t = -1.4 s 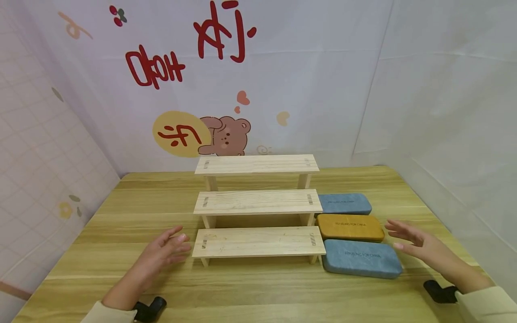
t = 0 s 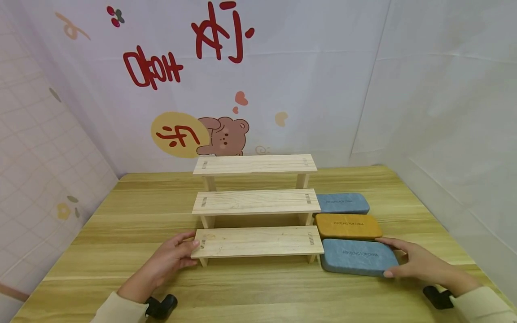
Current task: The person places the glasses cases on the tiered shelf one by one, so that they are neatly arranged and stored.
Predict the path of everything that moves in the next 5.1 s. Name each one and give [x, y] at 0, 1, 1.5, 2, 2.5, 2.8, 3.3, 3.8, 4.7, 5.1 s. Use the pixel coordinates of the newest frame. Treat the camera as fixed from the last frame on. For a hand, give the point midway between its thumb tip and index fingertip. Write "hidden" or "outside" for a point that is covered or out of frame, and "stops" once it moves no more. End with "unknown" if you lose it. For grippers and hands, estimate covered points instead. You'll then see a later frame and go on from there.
blue glasses case: [359, 257] [362, 254] [371, 248] [372, 226] [358, 201] [343, 189] [317, 171] [291, 160] [263, 157] [261, 157]
right hand: [383, 256] [386, 253] [396, 246] [399, 229] [386, 204] [368, 190] [341, 170] [312, 157] [284, 152] [281, 151]

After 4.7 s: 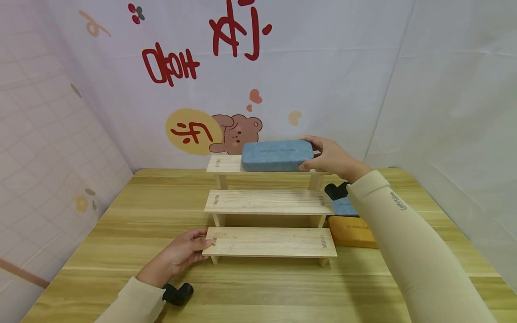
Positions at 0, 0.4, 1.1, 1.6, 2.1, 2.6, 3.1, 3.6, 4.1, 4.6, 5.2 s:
right hand: [298, 151] [296, 150] [295, 153] [294, 154] [309, 141] [348, 150] [372, 174] [377, 200] [387, 216] [388, 226] [384, 230]

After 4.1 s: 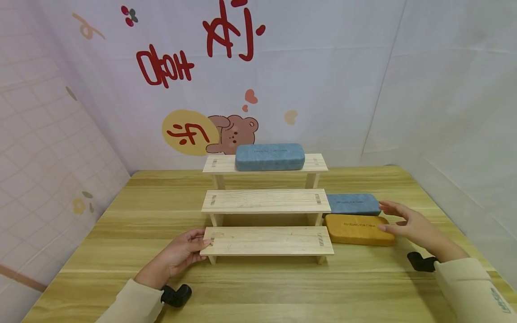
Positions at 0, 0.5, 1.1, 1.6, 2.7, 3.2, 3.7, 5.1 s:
mustard yellow glasses case: [359, 229] [359, 229] [360, 229] [360, 230] [367, 226] [377, 220] [384, 207] [314, 193]
right hand: [383, 214] [384, 224] [380, 228] [380, 230] [387, 224] [398, 219] [407, 209] [335, 192]

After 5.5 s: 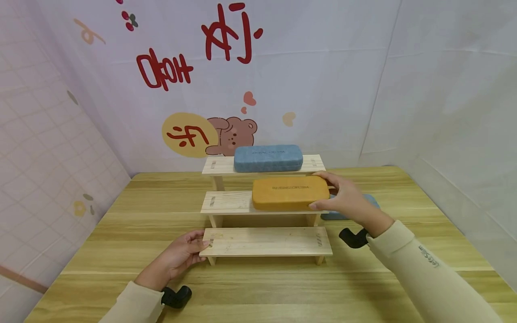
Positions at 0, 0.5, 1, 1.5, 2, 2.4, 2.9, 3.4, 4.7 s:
mustard yellow glasses case: [291, 193] [275, 193] [268, 195] stops
right hand: [311, 191] [295, 190] [289, 191] [289, 191] [290, 194] [290, 192] [307, 190] [330, 195] [362, 201]

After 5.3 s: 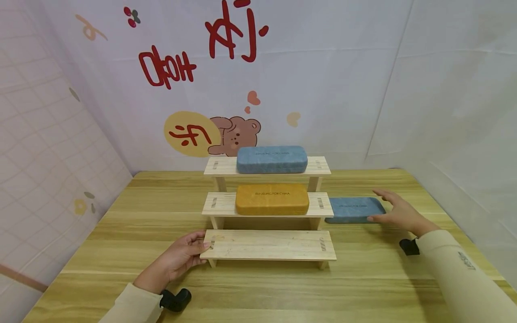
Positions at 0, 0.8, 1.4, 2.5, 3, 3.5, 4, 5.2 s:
blue glasses case: [355, 210] [354, 209] [356, 208] [364, 200] [374, 197] [389, 202] [388, 218] [322, 259]
right hand: [372, 205] [372, 209] [371, 209] [385, 201] [399, 198] [408, 198] [399, 206] [345, 235]

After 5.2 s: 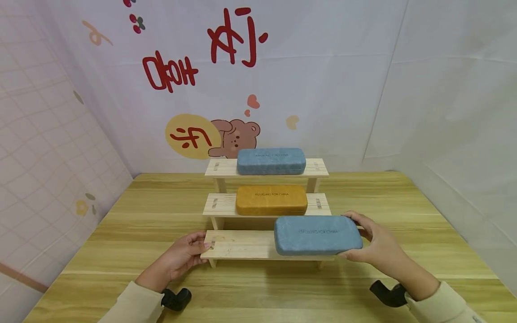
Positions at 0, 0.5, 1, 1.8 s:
blue glasses case: [318, 235] [296, 238] [284, 240] [273, 240]
right hand: [342, 234] [318, 238] [305, 243] [293, 239]

